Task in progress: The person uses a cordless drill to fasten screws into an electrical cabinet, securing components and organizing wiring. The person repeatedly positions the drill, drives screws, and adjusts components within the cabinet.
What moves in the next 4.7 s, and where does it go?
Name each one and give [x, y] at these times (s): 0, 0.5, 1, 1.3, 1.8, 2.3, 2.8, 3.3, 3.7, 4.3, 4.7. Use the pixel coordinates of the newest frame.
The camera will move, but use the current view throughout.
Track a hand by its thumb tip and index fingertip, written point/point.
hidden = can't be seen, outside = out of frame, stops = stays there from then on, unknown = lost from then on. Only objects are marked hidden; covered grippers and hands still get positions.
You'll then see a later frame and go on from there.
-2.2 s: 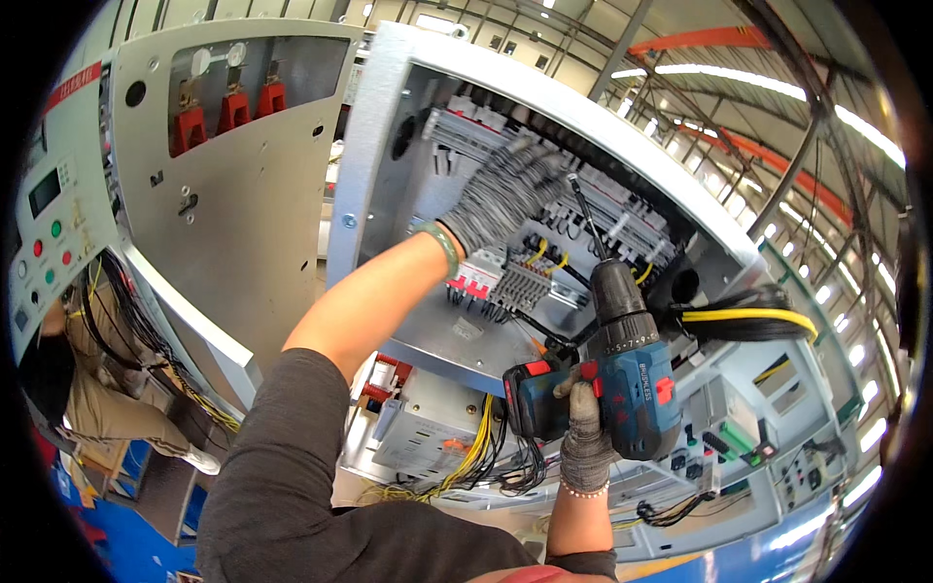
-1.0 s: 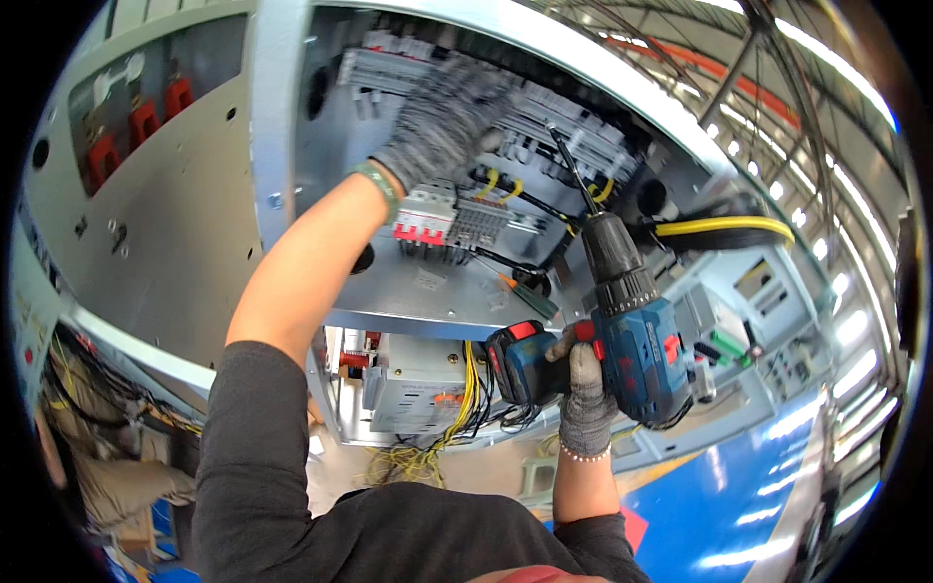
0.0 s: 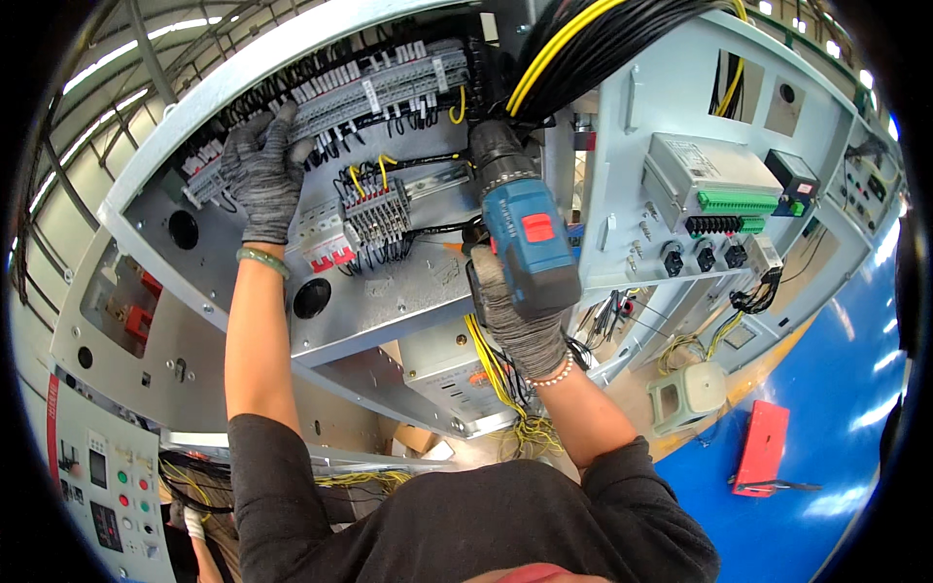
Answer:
blue cordless drill: [522, 226] [496, 239] [470, 219] [474, 210] [505, 175] [500, 150] [467, 147] [473, 159] [473, 168] [491, 170] [493, 149]
long grey terminal block rail: [328, 114] [328, 109] [324, 106] [327, 108] [328, 106] [328, 107] [319, 111] [328, 108] [320, 111] [307, 113] [307, 111]
left hand: [306, 142]/[294, 107] [305, 140]/[290, 105] [301, 141]/[286, 107] [302, 142]/[286, 106] [304, 138]/[288, 104] [308, 138]/[294, 105] [303, 144]/[288, 109] [359, 110]/[371, 74] [450, 68]/[458, 42] [441, 73]/[456, 28] [439, 63]/[453, 31]
right hand: [472, 268]/[482, 234] [454, 275]/[476, 233] [440, 257]/[461, 218] [432, 249]/[472, 200] [457, 245]/[504, 183] [480, 220]/[511, 176] [461, 209]/[509, 166] [465, 220]/[504, 171] [455, 237]/[489, 174] [434, 245]/[474, 172] [440, 230]/[474, 173]

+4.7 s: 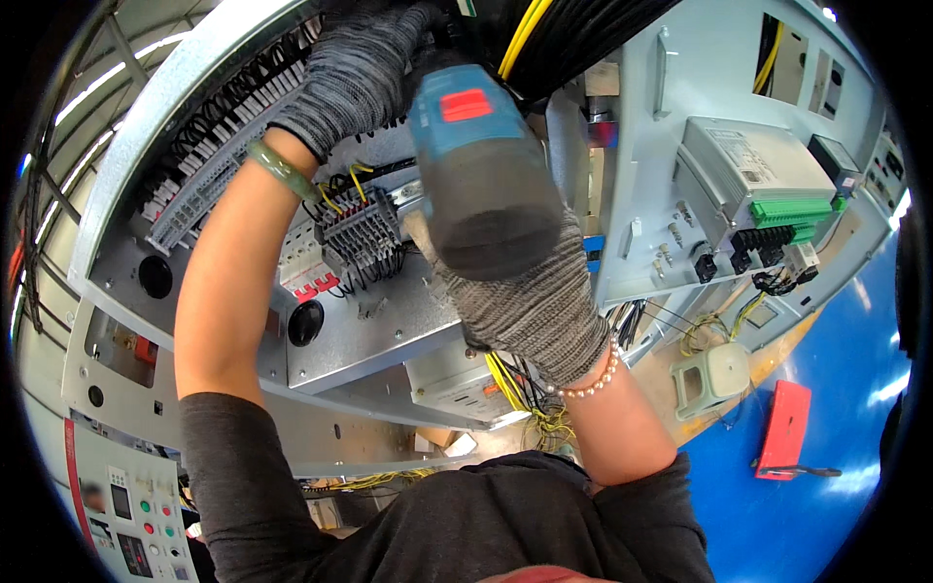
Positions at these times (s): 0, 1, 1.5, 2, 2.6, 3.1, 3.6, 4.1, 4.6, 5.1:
blue cordless drill: [475, 153] [450, 171] [454, 173] [479, 171] [522, 137] [546, 130] [555, 130] [537, 118] stops
long grey terminal block rail: [262, 128] [282, 140] [284, 122] [287, 119] [279, 134] [267, 140] [283, 158] hidden hidden hidden
left hand: [409, 49]/[421, 9] [376, 101]/[392, 49] [311, 130]/[298, 92] [315, 132]/[300, 92] [322, 127]/[310, 88] [312, 123]/[316, 79] [314, 117]/[312, 83] stops
right hand: [418, 264]/[454, 187] [440, 260]/[482, 167] [448, 266]/[485, 169] [463, 262]/[484, 175] [464, 232]/[485, 160] [488, 198]/[512, 170] [487, 185]/[515, 182] [478, 185]/[491, 162] [482, 184]/[499, 181] [479, 191]/[496, 189]

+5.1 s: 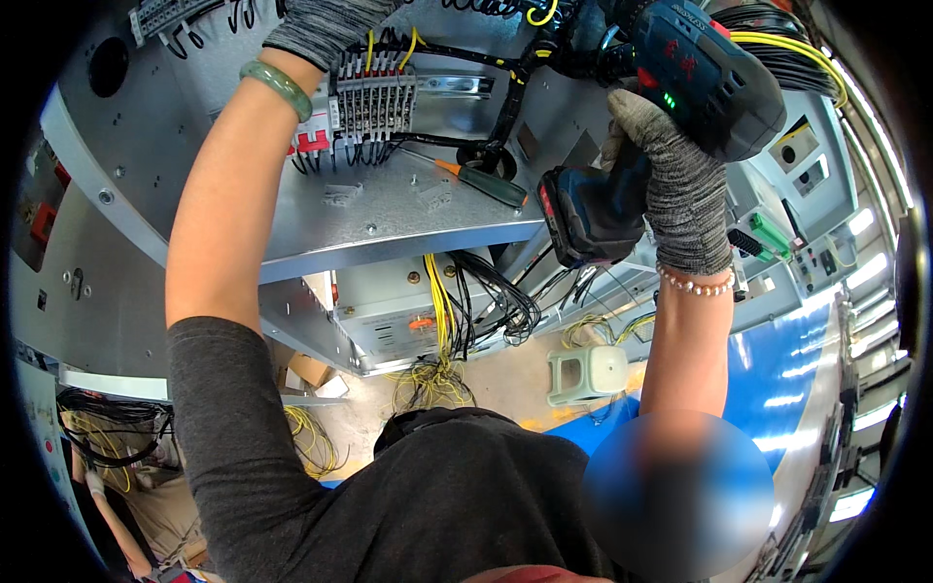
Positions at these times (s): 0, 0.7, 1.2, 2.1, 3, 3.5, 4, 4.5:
right hand: [614, 103]/[608, 111] [625, 99]/[614, 101] [622, 103]/[613, 111] [620, 97]/[625, 89] [605, 101]/[613, 90] [606, 102]/[613, 90] [600, 105]/[613, 94] [627, 129]/[641, 113]

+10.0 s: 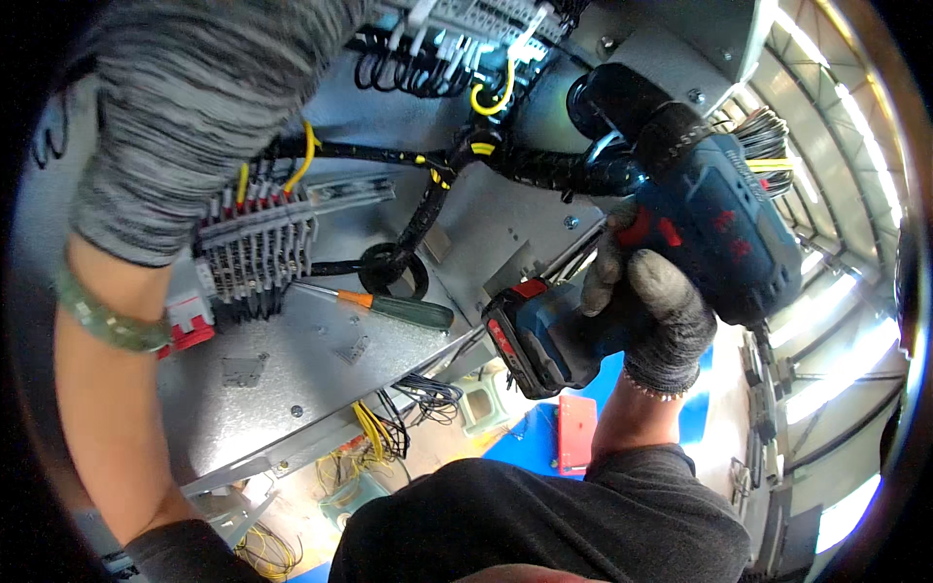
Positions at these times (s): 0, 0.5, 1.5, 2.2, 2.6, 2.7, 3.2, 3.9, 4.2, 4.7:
blue cordless drill: [707, 226] [661, 202] [658, 200] [710, 206] [661, 419] [625, 442] [572, 489] [592, 478] [579, 474] [574, 477]
long grey terminal block rail: [408, 12] [234, 12] [120, 16] [222, 6] outside outside [208, 9] [239, 14] stops
left hand: outside [329, 16]/outside [357, 1]/outside [299, 7]/outside [321, 19]/outside [310, 21]/outside [273, 17]/outside [325, 337]/[310, 313] [302, 307]/[288, 289] [345, 441]/[338, 397]
right hand: [640, 263]/[619, 213] [596, 249]/[581, 208] [578, 238]/[570, 234] [654, 261]/[625, 249] [615, 488]/[615, 438] [590, 503]/[587, 466] [542, 530]/[540, 502] [563, 511]/[561, 497] [554, 509]/[551, 497] [543, 521]/[534, 500]

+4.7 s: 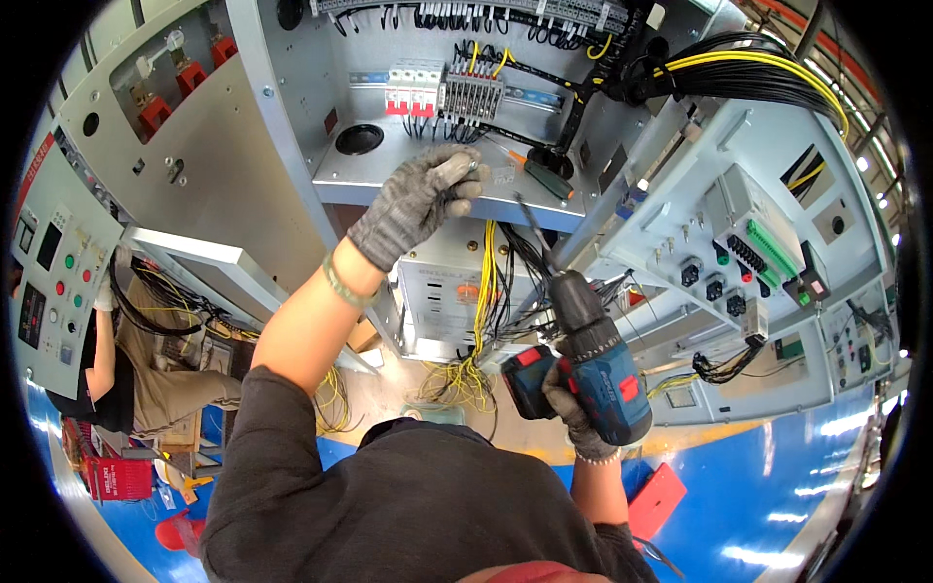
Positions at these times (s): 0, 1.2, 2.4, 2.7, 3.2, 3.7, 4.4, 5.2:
blue cordless drill: [598, 376] [536, 347] [326, 237] [315, 217] [348, 160] [321, 140] [333, 112] [330, 98]
long grey terminal block rail: [488, 6] [488, 6] [488, 6] [488, 6] outside outside outside outside
small silver screw: hidden [424, 137] [283, 39] [282, 38] hidden hidden hidden hidden
left hand: [463, 156]/[474, 155] [396, 147]/[424, 139] [319, 262]/[333, 221] [289, 221]/[313, 193] [354, 200]/[332, 142] [298, 157]/[320, 120] [356, 159]/[320, 106] [345, 144]/[309, 92]
right hand: [546, 399]/[553, 370] [485, 351]/[483, 341] [305, 285]/[303, 221] [358, 130]/[330, 63] [395, 3]/outside stops

